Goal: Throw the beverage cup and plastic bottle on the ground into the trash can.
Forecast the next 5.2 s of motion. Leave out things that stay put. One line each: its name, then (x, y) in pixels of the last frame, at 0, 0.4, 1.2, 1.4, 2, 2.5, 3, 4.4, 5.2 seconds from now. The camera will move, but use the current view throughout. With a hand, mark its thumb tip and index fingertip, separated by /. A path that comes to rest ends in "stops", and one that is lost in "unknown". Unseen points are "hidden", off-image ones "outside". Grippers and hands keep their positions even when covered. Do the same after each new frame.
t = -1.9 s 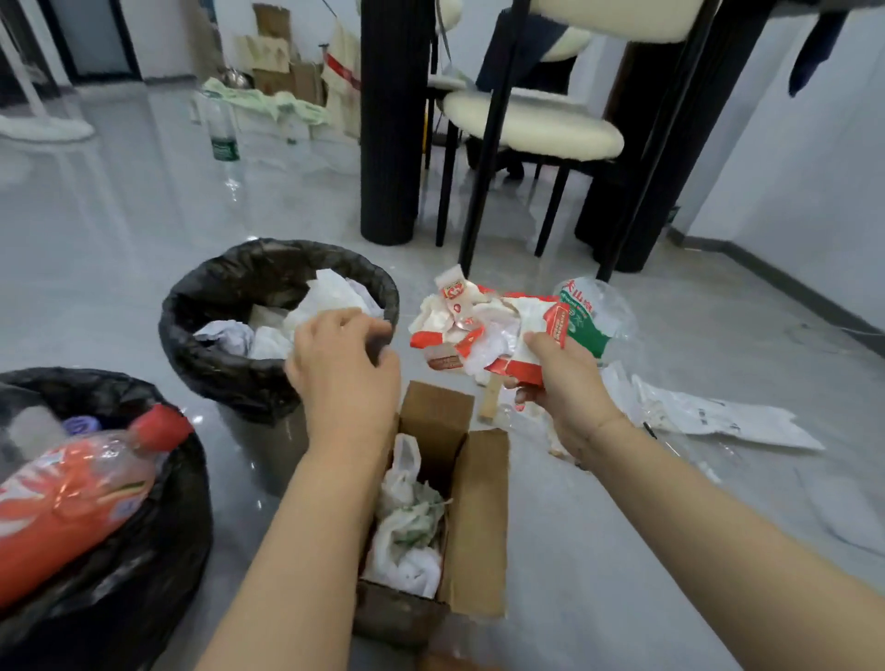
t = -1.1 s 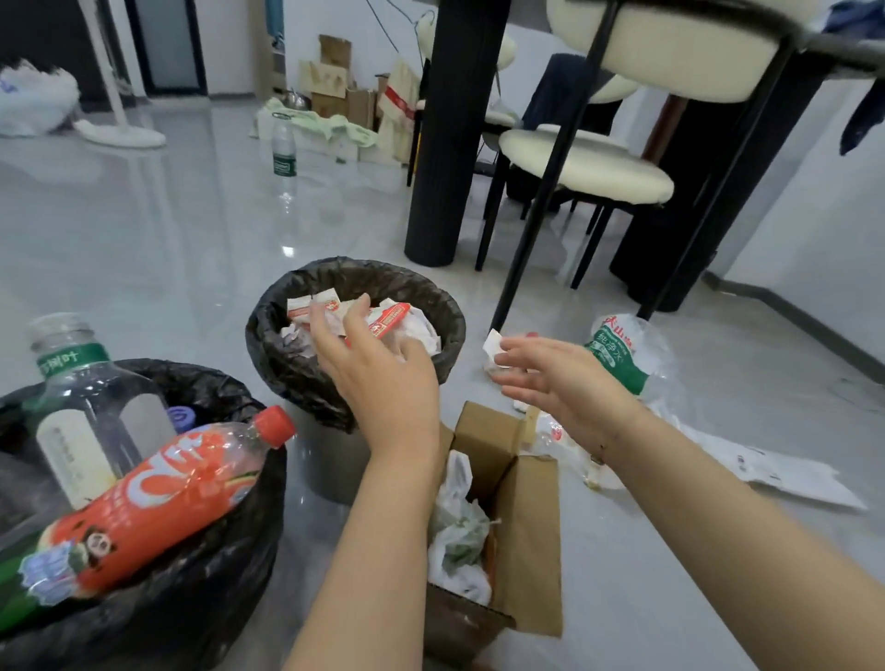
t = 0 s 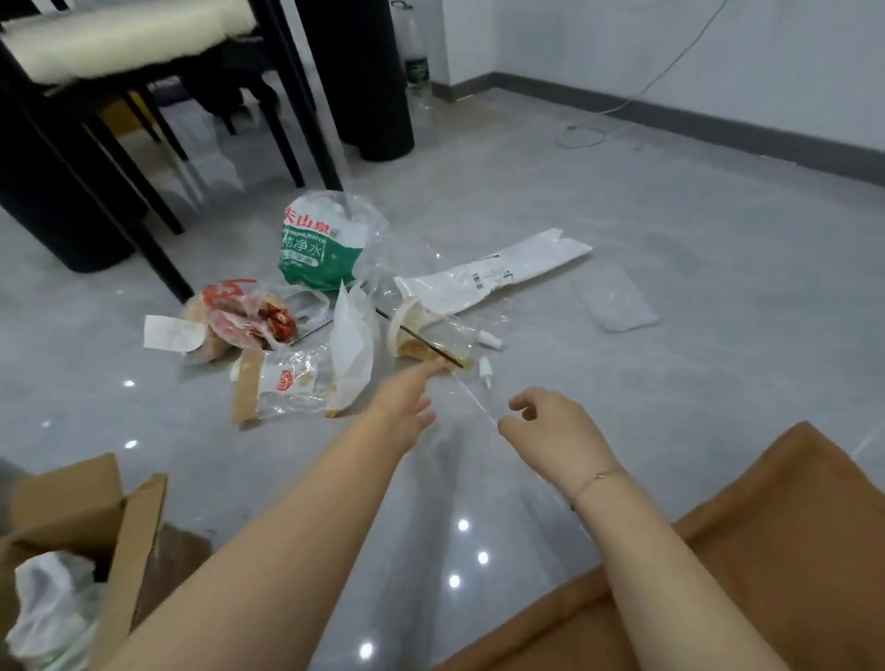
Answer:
plastic cup with black straw: (426, 339) (422, 334) (397, 457) (395, 464) (388, 454) (385, 455) (341, 496) hidden hidden
small clear spray bottles: (484, 354) (484, 354) (484, 354) (484, 354) (454, 331) (461, 389) (501, 491) hidden hidden
left hand: (450, 363)/(437, 369) (451, 304)/(445, 327) (442, 489)/(387, 444) (430, 480)/(375, 453) (425, 470)/(362, 452) (424, 469)/(364, 455) (404, 514)/(341, 500) unknown
right hand: (503, 416)/(507, 398) (506, 404)/(509, 391) (493, 441)/(504, 435) (484, 431)/(509, 417) (452, 345)/(468, 338) (460, 396)/(476, 394) (488, 466)/(481, 484) unknown

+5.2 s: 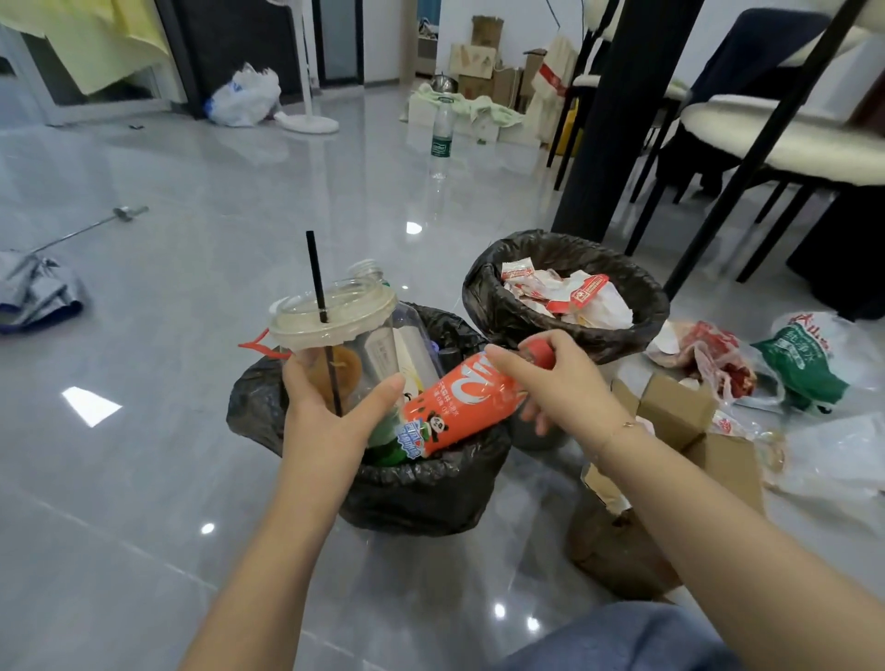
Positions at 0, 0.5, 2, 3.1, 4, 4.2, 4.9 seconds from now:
plastic cup with black straw: (339, 353) (380, 361) (394, 379) (408, 399) hidden hidden hidden
red and green drink bottle: (456, 404) (478, 334) (477, 369) (520, 359) hidden hidden hidden
white and clear wrappers with gold ends: (809, 454) (809, 454) (809, 454) (809, 454) (809, 454) (809, 454) (838, 438)
left hand: (403, 377)/(332, 332) (423, 402)/(354, 346) (433, 385)/(352, 326) (535, 451)/(531, 412) outside outside (841, 451)/(839, 452)
right hand: (488, 340)/(515, 352) (487, 232)/(498, 244) (458, 345)/(490, 330) (590, 395)/(569, 382) outside outside outside

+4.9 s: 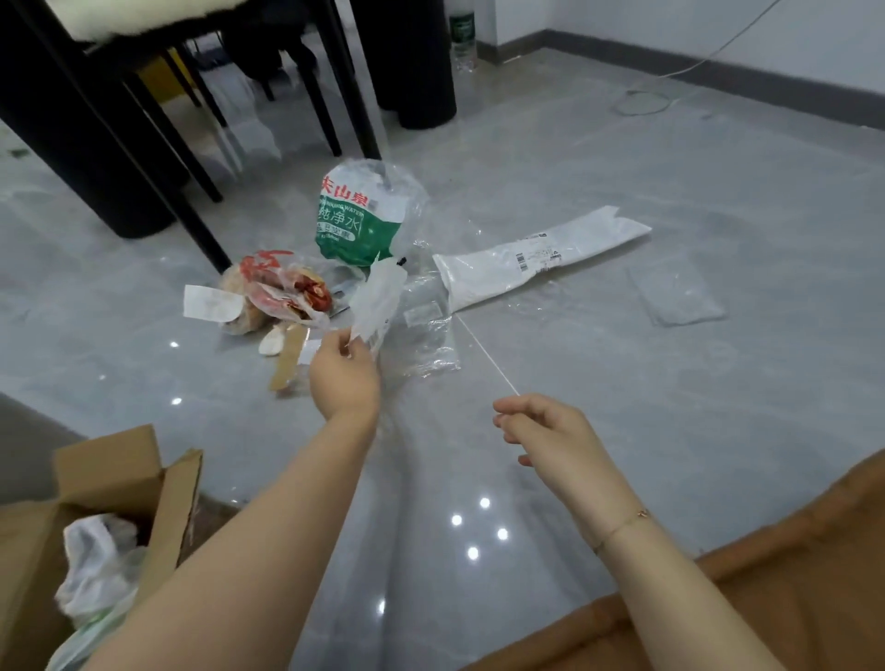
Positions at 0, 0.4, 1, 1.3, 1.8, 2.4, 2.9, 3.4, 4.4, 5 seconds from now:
white and clear wrappers with gold ends: (353, 321) (371, 413) (436, 475) (400, 515) (363, 502) (415, 551) (425, 557) (403, 525) (440, 419) (373, 434)
open cardboard box: (104, 553) (104, 553) (104, 553) (104, 553) (104, 553) (104, 553) (104, 553) (104, 553) (327, 585) (330, 563)
crumpled white and green plastic bag: (97, 581) (97, 581) (97, 581) (97, 581) (97, 581) (97, 581) (97, 581) (97, 581) (373, 541) (428, 544)
left hand: (351, 341)/(357, 338) (307, 446)/(331, 451) (329, 477)/(259, 399) (335, 536)/(346, 472) (294, 500)/(311, 458) (321, 586)/(389, 539) (377, 581)/(360, 568) (250, 517)/(195, 447) (378, 617)/(359, 498) (389, 641)/(399, 615)
right hand: (505, 416)/(490, 403) (442, 445)/(444, 454) (448, 486)/(456, 452) (415, 526)/(413, 472) (417, 556)/(387, 457) (494, 496)/(440, 519) (414, 583)/(407, 508) (406, 552)/(421, 556) (453, 450)/(451, 453) (388, 481)/(401, 471)

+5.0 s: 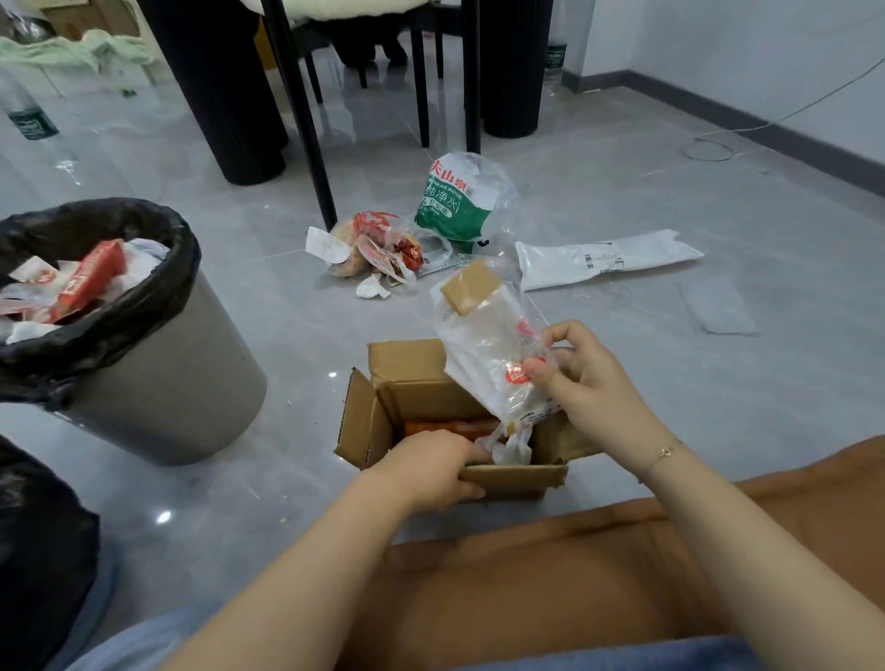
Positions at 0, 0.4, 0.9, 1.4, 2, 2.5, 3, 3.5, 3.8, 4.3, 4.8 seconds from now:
white and clear wrappers with gold ends: (495, 343) (448, 420) (494, 417) (490, 429) (515, 410) (502, 417) stops
open cardboard box: (456, 422) (459, 426) (495, 426) (492, 422) (492, 422) (523, 390) (542, 360) (536, 378) (488, 419) (477, 434) (477, 434)
small frosted plastic pouch: (718, 304) (718, 304) (718, 304) (718, 304) (718, 304) (718, 304) (711, 299) (627, 341) (602, 377) (579, 306) (511, 330)
left hand: (484, 488)/(489, 477) (481, 486)/(484, 486) (483, 419)/(492, 397) (462, 432)/(470, 433) (499, 406)/(508, 362) (562, 390)/(546, 341) (580, 359)/(574, 327) (566, 362)/(565, 330) (524, 391)/(522, 352) (499, 339)/(498, 313) (491, 326)/(491, 323)
right hand: (525, 360)/(536, 354) (508, 411)/(480, 407) (523, 417)/(504, 415) (524, 420)/(515, 421) (539, 397)/(525, 392) (652, 336)/(643, 312) (691, 327)/(708, 310) (634, 397)/(628, 390) (619, 369)/(642, 350) (591, 314)/(593, 321) (541, 335)/(537, 326)

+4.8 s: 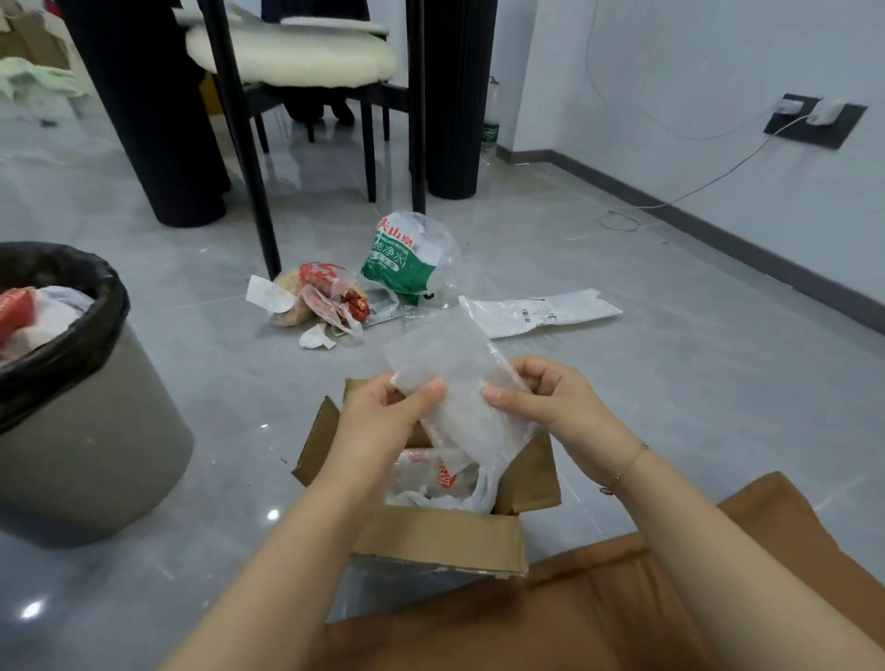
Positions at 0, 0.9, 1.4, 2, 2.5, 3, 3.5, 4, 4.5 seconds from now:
small frosted plastic pouch: (459, 387) (403, 422) (424, 418) (397, 454) (399, 449) (440, 461) (430, 441) (504, 401) (472, 381)
clear plastic bag: (438, 343) (437, 343) (547, 365) (467, 364) (456, 412) (453, 442) (430, 434) (504, 401) (472, 381)
left hand: (440, 384)/(440, 381) (394, 390)/(394, 398) (408, 396)/(413, 395) (356, 417)/(369, 412) (361, 364)/(381, 385) (433, 432)/(431, 411) (427, 414)/(426, 393) (415, 418)/(408, 387) (431, 467)/(422, 450)
right hand: (487, 392)/(483, 384) (465, 386)/(460, 381) (544, 388)/(540, 377) (560, 431)/(556, 408) (549, 436)/(538, 423) (509, 449)/(491, 413) (458, 476)/(438, 432) (518, 408)/(519, 400) (486, 397)/(487, 386)

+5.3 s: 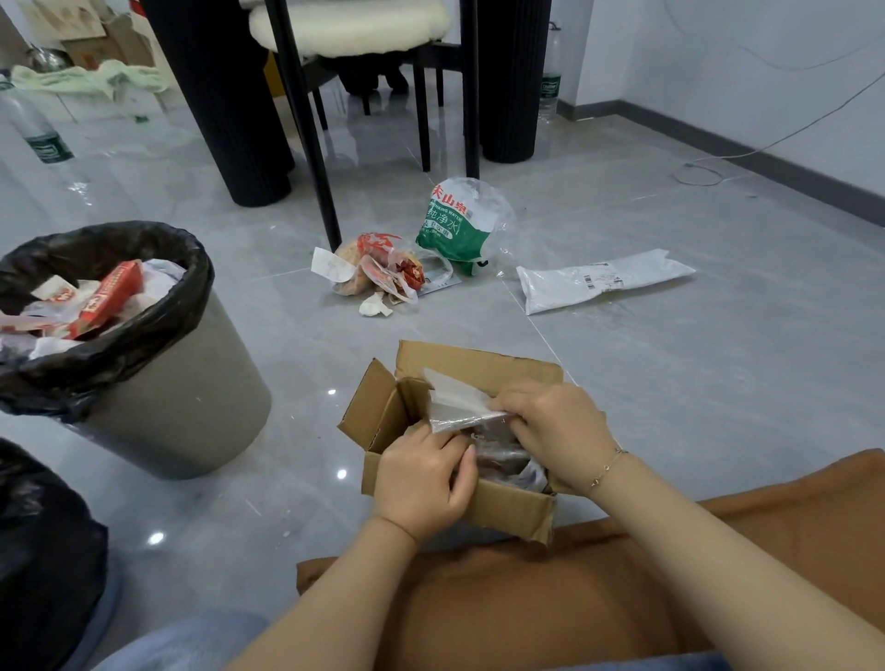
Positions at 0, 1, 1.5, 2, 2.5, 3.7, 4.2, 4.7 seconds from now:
open cardboard box: (463, 440) (463, 440) (463, 440) (515, 411) (532, 386) (632, 334) stops
small frosted plastic pouch: (467, 411) (501, 432) (510, 420) (509, 392) (605, 327) stops
clear plastic bag: (467, 411) (501, 432) (510, 420) (509, 392) (605, 327) stops
red-printed plastic bag of scraps: (378, 267) (378, 267) (378, 267) (378, 267) (378, 267) (362, 261) (347, 304) (320, 343)
crumpled white tissue: (375, 306) (375, 306) (375, 306) (375, 306) (375, 306) (375, 306) (382, 363) (414, 439)
left hand: (469, 445)/(469, 457) (509, 439)/(475, 445) (481, 406)/(485, 414) (472, 387)/(475, 376) (382, 364)/(387, 344) (340, 372)/(346, 353) (367, 353)/(328, 303) (312, 357)/(327, 359)
right hand: (516, 412)/(498, 422) (522, 432)/(513, 438) (519, 425)/(508, 420) (556, 393)/(550, 396) (452, 426)/(441, 372) (391, 316)/(389, 299) (395, 322)/(373, 291) (405, 347)/(389, 329)

